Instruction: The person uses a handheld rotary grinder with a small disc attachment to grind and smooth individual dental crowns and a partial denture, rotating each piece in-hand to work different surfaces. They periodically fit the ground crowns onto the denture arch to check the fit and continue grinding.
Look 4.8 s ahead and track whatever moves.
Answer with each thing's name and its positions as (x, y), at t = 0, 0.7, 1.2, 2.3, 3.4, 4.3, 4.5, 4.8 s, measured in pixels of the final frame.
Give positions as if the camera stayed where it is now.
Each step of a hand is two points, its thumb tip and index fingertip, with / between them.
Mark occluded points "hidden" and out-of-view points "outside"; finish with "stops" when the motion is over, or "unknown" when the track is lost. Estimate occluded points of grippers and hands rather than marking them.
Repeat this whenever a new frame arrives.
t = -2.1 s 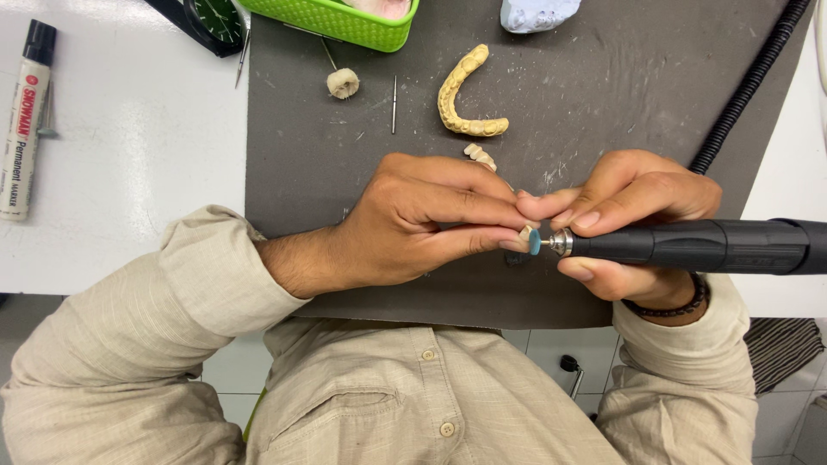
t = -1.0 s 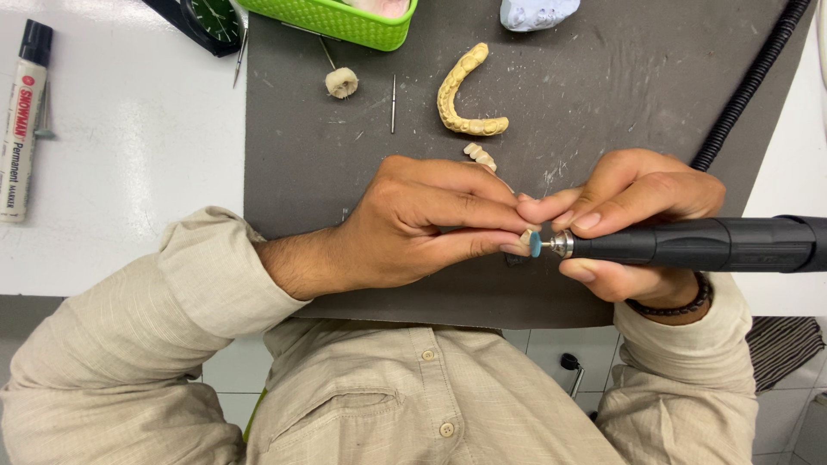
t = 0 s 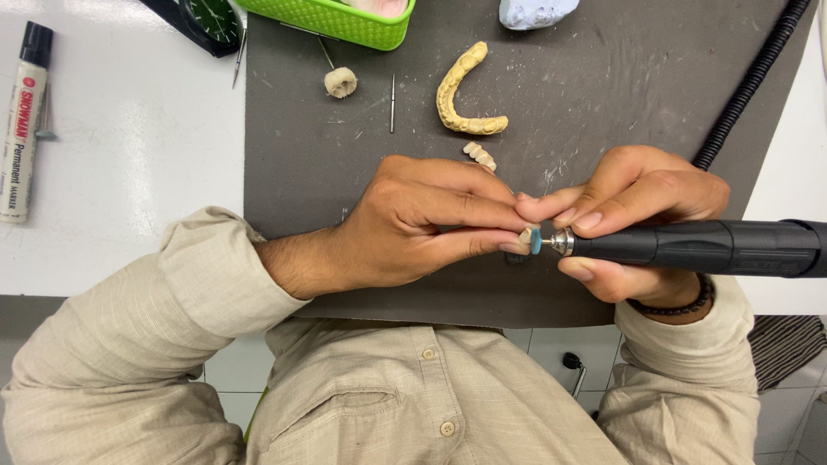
black rotary grinder with blue disc: (699, 247) (701, 248) (695, 251) (710, 260) (746, 298) (648, 330) (646, 321) (657, 313)
small ivory dental crown: (526, 235) (526, 235) (523, 237) (528, 239) (535, 215) (512, 192) (504, 188) (502, 202)
left hand: (510, 244)/(525, 227) (509, 243)/(523, 224) (510, 244)/(523, 226) (511, 247)/(528, 229) (529, 230)/(539, 215) (507, 204)/(516, 177) (499, 202)/(512, 176) (497, 212)/(506, 189)
right hand: (570, 251)/(591, 221) (574, 251)/(593, 221) (568, 253)/(590, 222) (565, 255)/(587, 224) (587, 243)/(616, 226) (532, 240)/(577, 223) (533, 239)/(577, 217) (550, 233)/(596, 206)

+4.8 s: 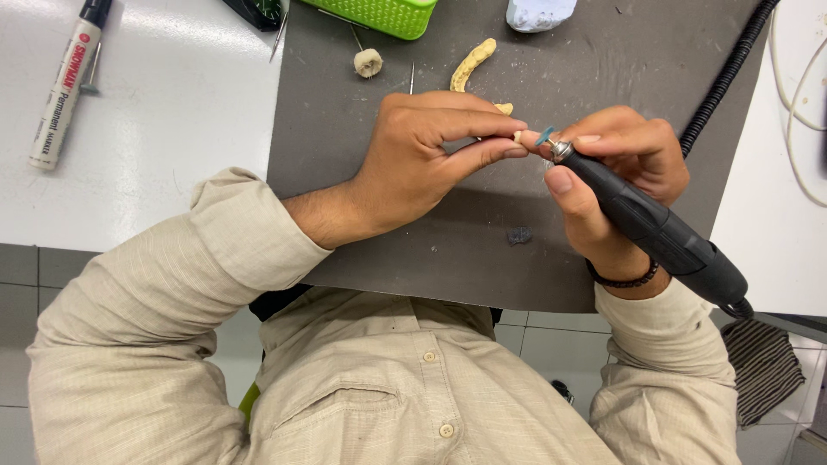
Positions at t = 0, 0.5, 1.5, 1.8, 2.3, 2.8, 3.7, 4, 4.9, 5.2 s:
black rotary grinder with blue disc: (645, 223) (671, 207) (672, 213) (670, 215) (674, 217) (670, 217) (674, 216) stops
small ivory dental crown: (518, 137) (527, 166) (527, 165) (525, 165) (528, 168) stops
left hand: (513, 147)/(522, 125) (521, 179)/(527, 162) (519, 181)/(525, 167) (518, 179)/(524, 165) (519, 185)/(525, 168) stops
right hand: (556, 165)/(594, 139) (563, 176)/(584, 150) (553, 179)/(576, 156) (552, 181)/(576, 155) (560, 185)/(582, 158) (553, 190)/(574, 161) (558, 187)/(579, 161) (557, 187)/(577, 161) (566, 194)/(586, 164) (559, 190)/(579, 164)

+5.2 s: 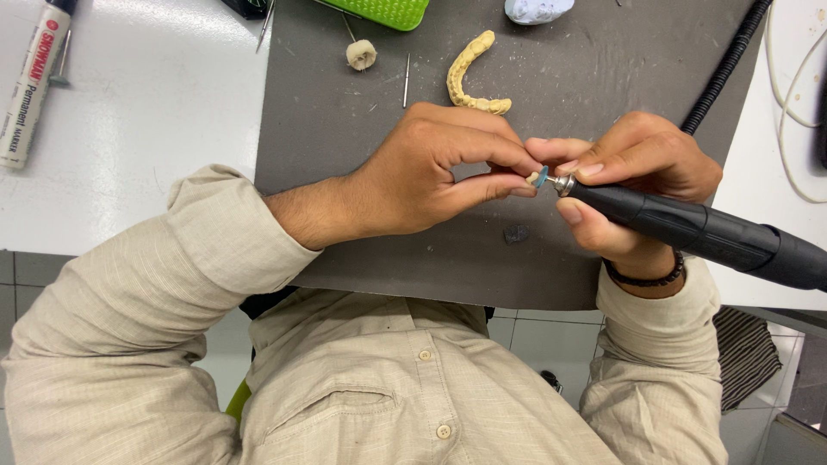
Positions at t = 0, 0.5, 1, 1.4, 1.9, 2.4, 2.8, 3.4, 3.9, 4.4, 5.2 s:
black rotary grinder with blue disc: (686, 226) (710, 227) (651, 232) (714, 227) (686, 217) (695, 222) (683, 227) (714, 235) (618, 231) (621, 198) (589, 161)
small ivory dental crown: (532, 177) (533, 175) (525, 155) (532, 172) (526, 182) (528, 183) (522, 184) (531, 173) (521, 144) (529, 141) (504, 131)
left hand: (522, 193)/(530, 175) (525, 191)/(533, 170) (523, 169)/(521, 155) (533, 186)/(523, 169) (525, 191)/(525, 179) (523, 193)/(525, 181) (521, 193)/(523, 181) (531, 190)/(523, 178) (527, 167)/(521, 162) (515, 154)/(529, 128) (497, 147)/(507, 126)
right hand: (563, 194)/(584, 167) (596, 183)/(619, 152) (555, 152)/(584, 126) (578, 176)/(585, 153) (545, 193)/(570, 168) (550, 198)/(573, 174) (544, 201)/(567, 176) (641, 162)/(632, 114) (528, 169)/(578, 129) (533, 153)/(590, 109) (506, 144)/(544, 99)

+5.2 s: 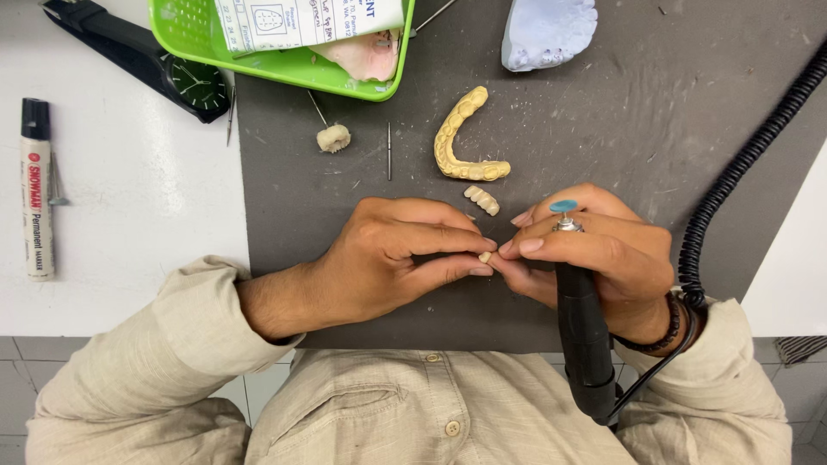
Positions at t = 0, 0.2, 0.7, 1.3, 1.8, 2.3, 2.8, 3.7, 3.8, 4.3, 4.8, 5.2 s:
black rotary grinder with blue disc: (583, 316) (578, 311) (680, 295) (644, 274) (645, 279) (646, 282) (643, 292) (650, 291) (649, 294) (646, 300) (644, 287) (647, 287)
small ivory dental crown: (485, 257) (482, 260) (485, 267) (485, 278) (484, 282) (483, 287) (481, 287) (484, 289) (484, 289) (483, 290) stops
left hand: (477, 273)/(489, 248) (476, 275)/(487, 253) (476, 284)/(490, 259) (476, 296)/(480, 267) (474, 300)/(480, 270) (470, 304)/(479, 276) (473, 302)/(478, 278) (475, 308)/(480, 282) (475, 306)/(480, 282) (475, 309)/(480, 283) stops
right hand: (491, 262)/(529, 236) (488, 267)/(520, 234) (563, 286)/(573, 259) (526, 300)/(537, 261) (526, 304)/(536, 268) (529, 300)/(541, 269) (524, 311)/(540, 273) (527, 310)/(542, 276) stops

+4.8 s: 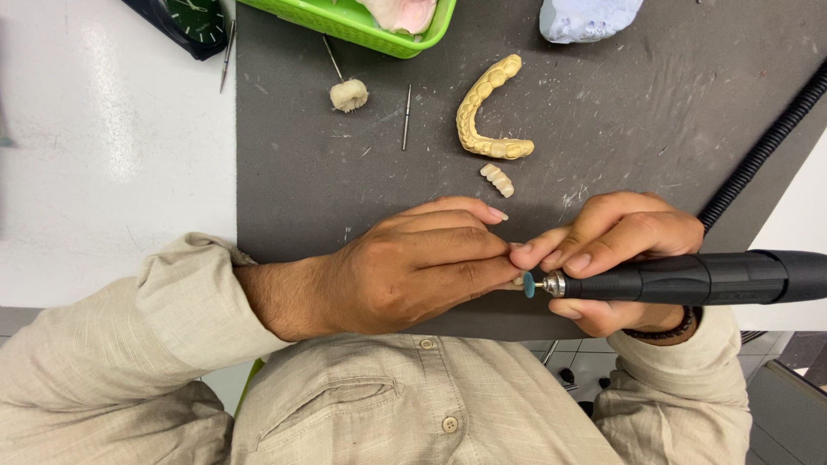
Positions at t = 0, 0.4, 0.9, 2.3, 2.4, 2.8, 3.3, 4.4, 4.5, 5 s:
black rotary grinder with blue disc: (687, 279) (691, 279) (687, 289) (692, 338) (696, 340) (702, 363) (688, 341) (688, 354) stops
small ivory dental crown: (518, 280) (521, 282) (518, 280) (509, 291) (509, 295) (511, 303) (510, 316) stops
left hand: (501, 297)/(515, 269) (505, 300)/(520, 271) (505, 298)/(516, 270) (504, 296)/(506, 281) (505, 296)/(512, 290) (510, 313)/(509, 301) (506, 328)/(510, 314) stops
right hand: (557, 300)/(575, 264) (562, 298)/(579, 265) (557, 304)/(577, 270) (559, 301)/(582, 281) (564, 297)/(584, 277) (562, 314)/(592, 298) (549, 312)/(577, 294) (546, 322)/(576, 306) stops

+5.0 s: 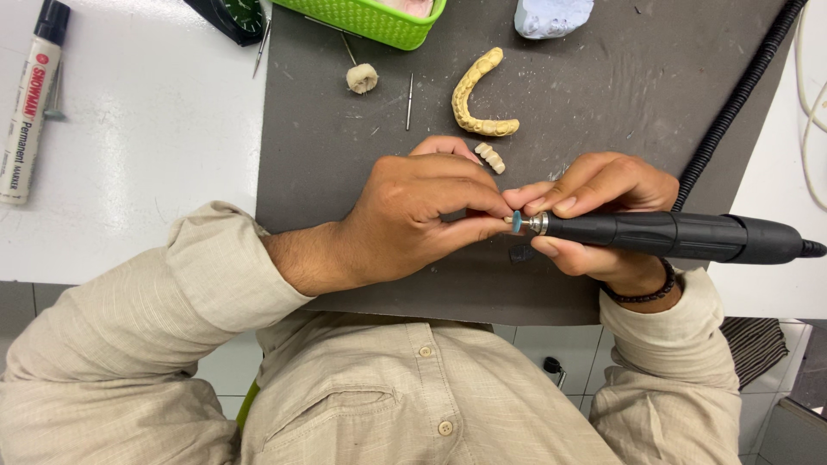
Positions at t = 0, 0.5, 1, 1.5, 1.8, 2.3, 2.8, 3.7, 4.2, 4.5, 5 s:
black rotary grinder with blue disc: (662, 232) (665, 234) (661, 235) (754, 193) (777, 261) outside outside outside outside outside outside
small ivory dental crown: (508, 220) (510, 222) (507, 220) (505, 203) (507, 228) hidden hidden hidden hidden outside outside
left hand: (504, 232)/(505, 215) (505, 233)/(504, 216) (506, 231)/(505, 216) (517, 211)/(495, 208) (515, 232)/(493, 232) outside outside outside outside outside outside
right hand: (541, 234)/(566, 207) (541, 234)/(567, 207) (542, 233)/(567, 207) (651, 140)/(671, 130) (691, 180)/(663, 155) (528, 422)/(576, 412) outside (573, 444)/(611, 435) (541, 438)/(583, 431) outside outside

